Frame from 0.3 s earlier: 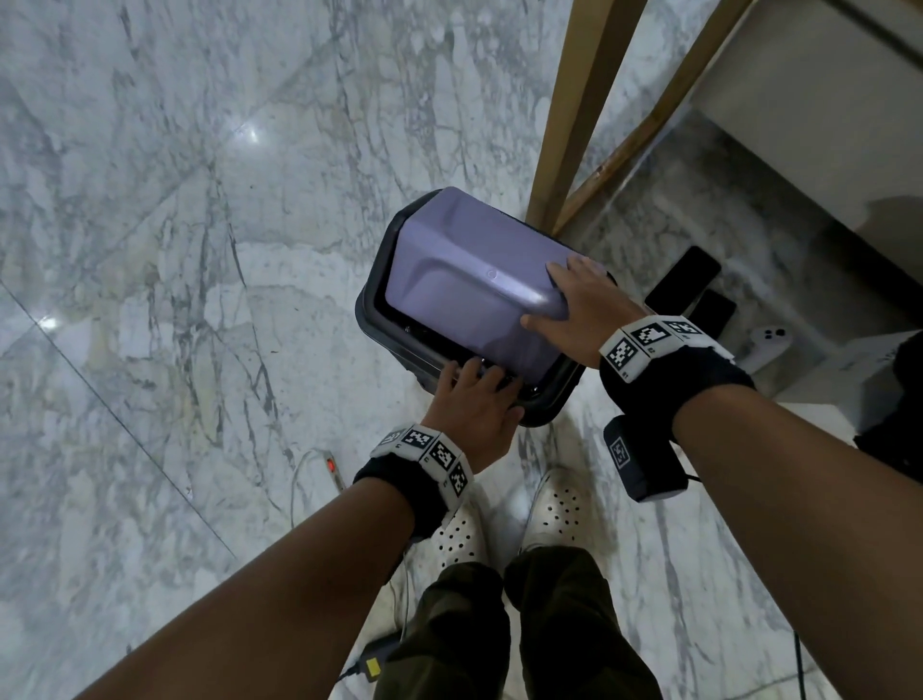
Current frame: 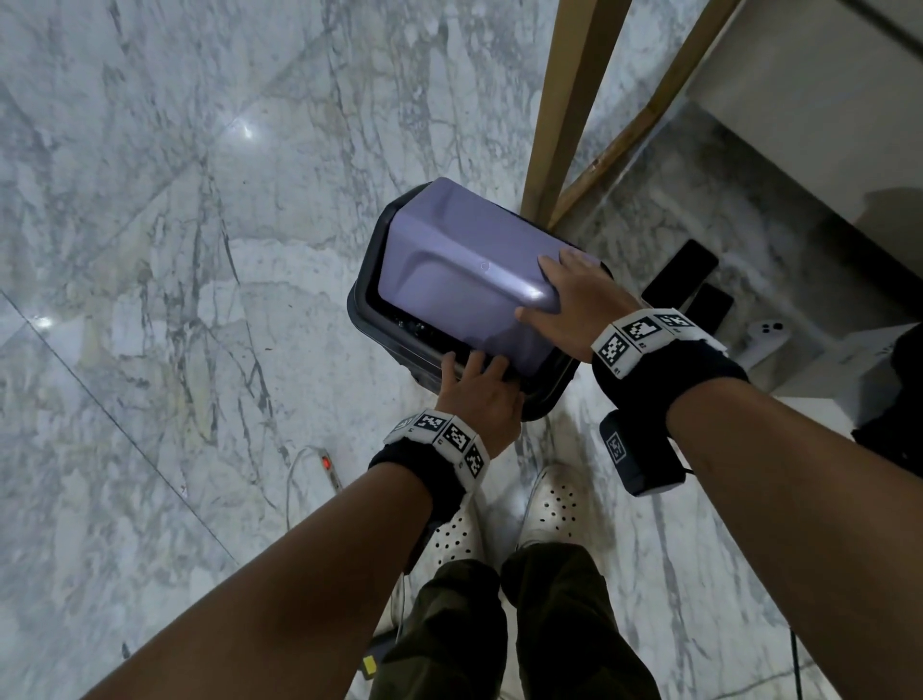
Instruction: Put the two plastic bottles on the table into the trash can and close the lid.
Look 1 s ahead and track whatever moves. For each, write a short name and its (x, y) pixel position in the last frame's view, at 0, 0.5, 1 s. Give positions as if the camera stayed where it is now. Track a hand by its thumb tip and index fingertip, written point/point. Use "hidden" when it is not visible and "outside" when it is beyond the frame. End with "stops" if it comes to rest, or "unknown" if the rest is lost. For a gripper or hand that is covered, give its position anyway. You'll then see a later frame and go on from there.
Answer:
left hand: (515, 396)/(499, 412) (473, 324)/(454, 291) (454, 269)/(395, 212)
right hand: (517, 309)/(542, 259) (514, 314)/(540, 271) (518, 323)/(544, 279)

